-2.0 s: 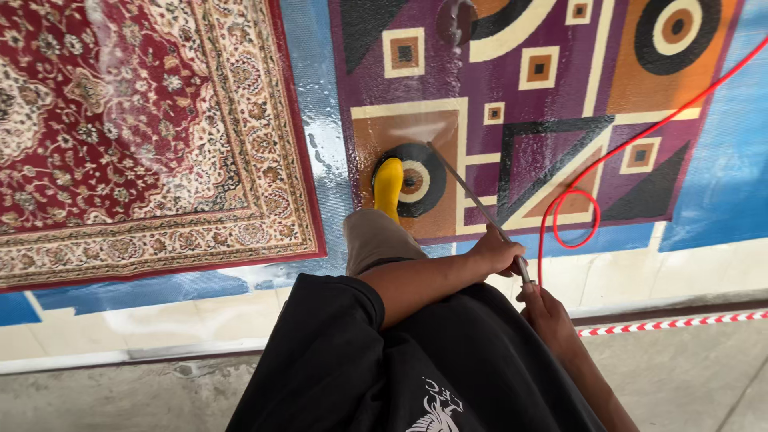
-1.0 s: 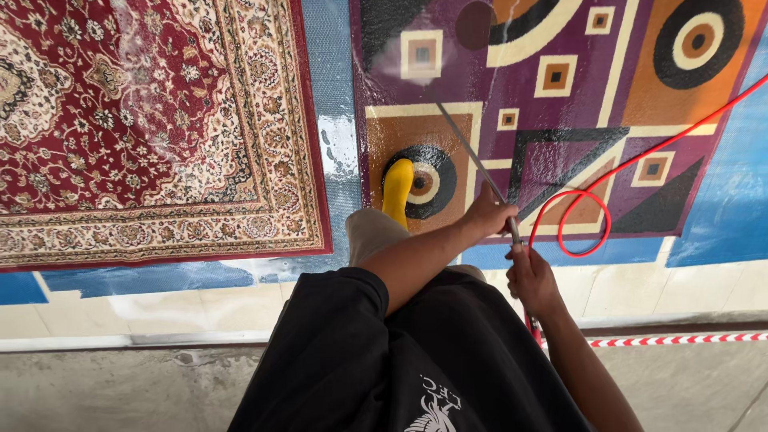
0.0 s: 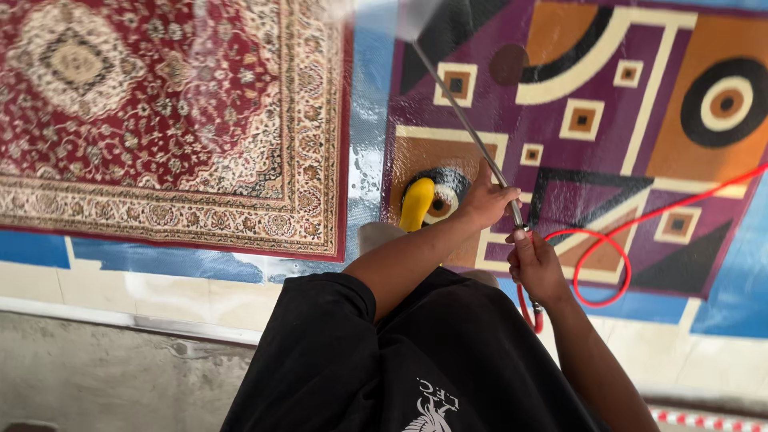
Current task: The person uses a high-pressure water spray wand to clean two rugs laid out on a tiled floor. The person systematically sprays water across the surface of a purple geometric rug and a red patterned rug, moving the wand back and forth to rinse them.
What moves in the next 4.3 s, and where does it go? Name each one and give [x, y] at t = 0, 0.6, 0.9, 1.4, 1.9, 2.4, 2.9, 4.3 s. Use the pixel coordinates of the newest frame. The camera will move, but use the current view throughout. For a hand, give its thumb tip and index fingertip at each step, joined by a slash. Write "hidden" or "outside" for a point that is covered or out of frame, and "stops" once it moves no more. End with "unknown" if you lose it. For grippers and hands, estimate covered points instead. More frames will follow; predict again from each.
metal spray wand with red grip: [486, 156] [468, 286] [448, 328] [373, 299] [399, 356] [313, 355] [248, 348] [292, 404]
red hose: [606, 236] [585, 316] [564, 328] [523, 367] [479, 410] outside [339, 431] outside
left hand: [514, 190]/[489, 161] [503, 305]/[486, 285] [479, 332]/[483, 337] [420, 318]/[393, 301] [419, 343]/[426, 347] [347, 343]/[354, 345] [267, 338]/[268, 327] [320, 417]/[312, 396]
right hand: [518, 232]/[509, 244] [514, 357]/[513, 363] [493, 380]/[501, 387] [443, 344]/[447, 348] [414, 402]/[435, 402] [321, 415]/[346, 412] [257, 386]/[282, 384] outside

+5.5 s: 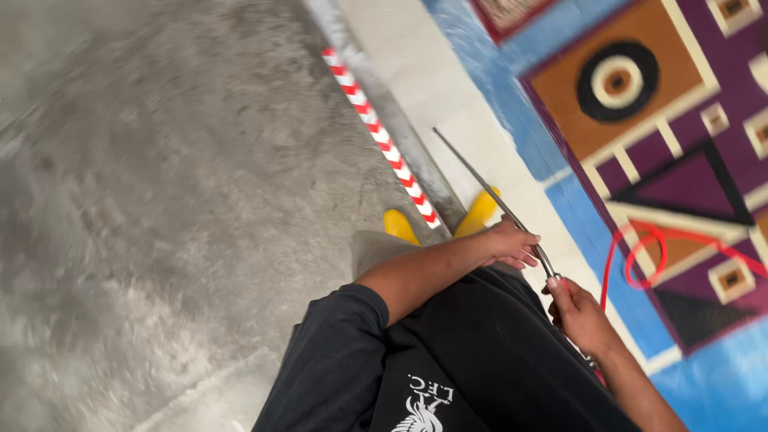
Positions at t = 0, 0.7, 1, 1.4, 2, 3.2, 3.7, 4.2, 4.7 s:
metal spray wand with red grip: [514, 218] [454, 102] [469, 67] outside outside outside outside outside outside
red hose: [658, 234] [616, 216] [638, 139] outside outside outside outside outside outside
left hand: [537, 237]/[533, 239] [483, 133]/[453, 120] [494, 79]/[495, 93] outside outside outside outside outside outside
right hand: [550, 280]/[545, 298] [493, 174]/[489, 194] [503, 106]/[508, 130] outside/[475, 4] outside outside outside outside outside

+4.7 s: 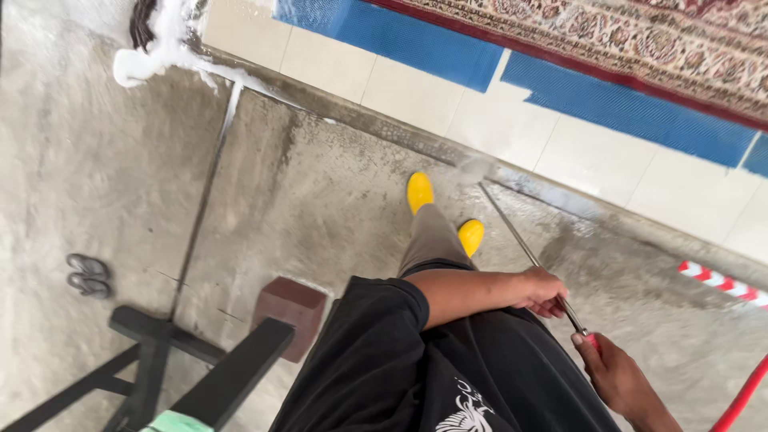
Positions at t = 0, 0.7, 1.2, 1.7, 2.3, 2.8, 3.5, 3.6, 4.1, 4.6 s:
metal spray wand with red grip: [540, 269] [334, 214] [250, 118] outside [98, 44] [11, 124] outside outside outside outside
red hose: [744, 394] [428, 297] [307, 211] [197, 97] [73, 95] [46, 113] outside outside outside outside
left hand: [567, 292]/[566, 301] [362, 232]/[361, 230] [267, 150]/[265, 135] [176, 41]/[196, 33] [76, 75]/[106, 75] outside outside outside outside outside
right hand: [576, 337]/[586, 359] [344, 274]/[348, 295] [254, 189]/[261, 206] [170, 57]/[179, 79] [24, 108]/[35, 122] outside outside outside outside outside

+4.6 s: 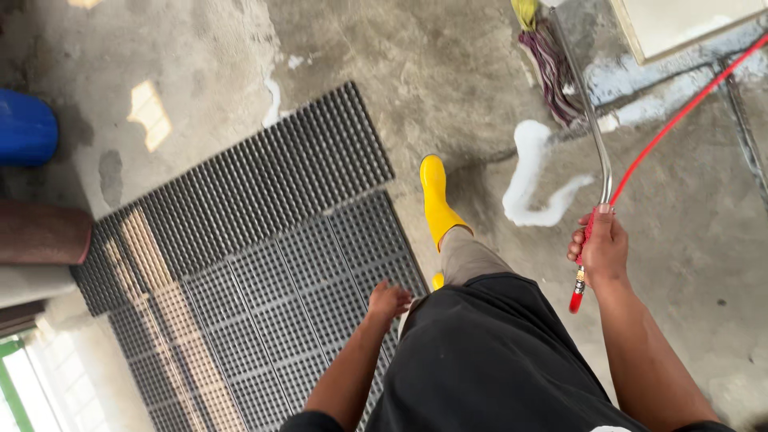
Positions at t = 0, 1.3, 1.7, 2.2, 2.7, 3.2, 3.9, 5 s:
metal spray wand with red grip: [596, 138] outside outside outside outside outside outside outside
red hose: [684, 110] outside outside outside outside outside outside outside
left hand: [400, 286]/[387, 279] [316, 54]/[312, 59] outside outside outside outside outside outside
right hand: [607, 205]/[584, 225] outside outside outside outside outside outside outside

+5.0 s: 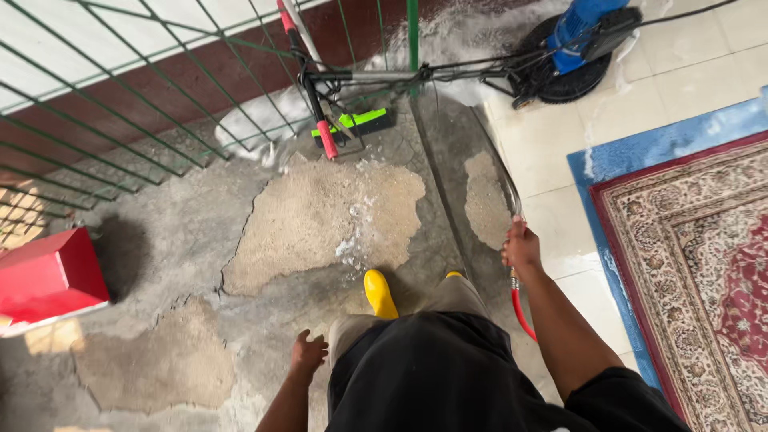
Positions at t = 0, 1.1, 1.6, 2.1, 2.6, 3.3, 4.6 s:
metal spray wand with red grip: [509, 186] [643, 254] [600, 340] outside outside outside outside
red hose: [521, 318] outside [678, 431] outside outside outside outside
left hand: [325, 335]/[310, 328] [408, 289]/[396, 272] [437, 310]/[431, 289] [409, 328]/[404, 309] [466, 376]/[469, 360] outside outside
right hand: [517, 217]/[509, 237] [634, 302]/[614, 311] [599, 421]/[583, 431] outside outside outside outside

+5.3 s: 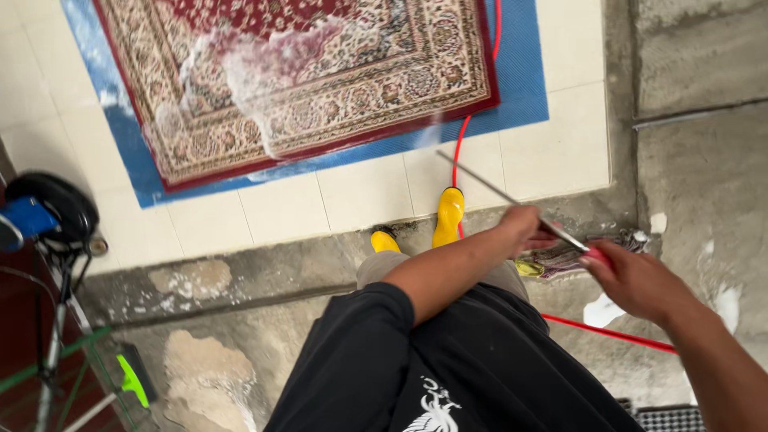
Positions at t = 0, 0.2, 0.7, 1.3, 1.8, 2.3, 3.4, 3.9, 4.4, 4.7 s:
metal spray wand with red grip: [540, 218] [532, 194] [431, 187] [322, 230] [237, 212] [161, 186] [0, 207] outside [151, 230] [125, 219]
red hose: [576, 324] [578, 310] [417, 160] [321, 196] [264, 193] [208, 164] [5, 234] [8, 241] [125, 209] [112, 204]
left hand: [538, 216]/[548, 222] [548, 193]/[555, 204] [450, 181]/[454, 187] [348, 219]/[361, 223] [262, 204]/[270, 206] [184, 180]/[190, 181] [30, 193]/[44, 193] outside/[2, 180] [195, 227]/[203, 237] [159, 216]/[169, 222]
right hand: [585, 260]/[590, 252] [590, 246]/[602, 240] [486, 231]/[492, 219] [340, 266]/[358, 265] [253, 242]/[273, 242] [172, 206]/[197, 206] outside/[21, 228] outside/[18, 230] [116, 273]/[141, 280] [100, 258]/[127, 262]

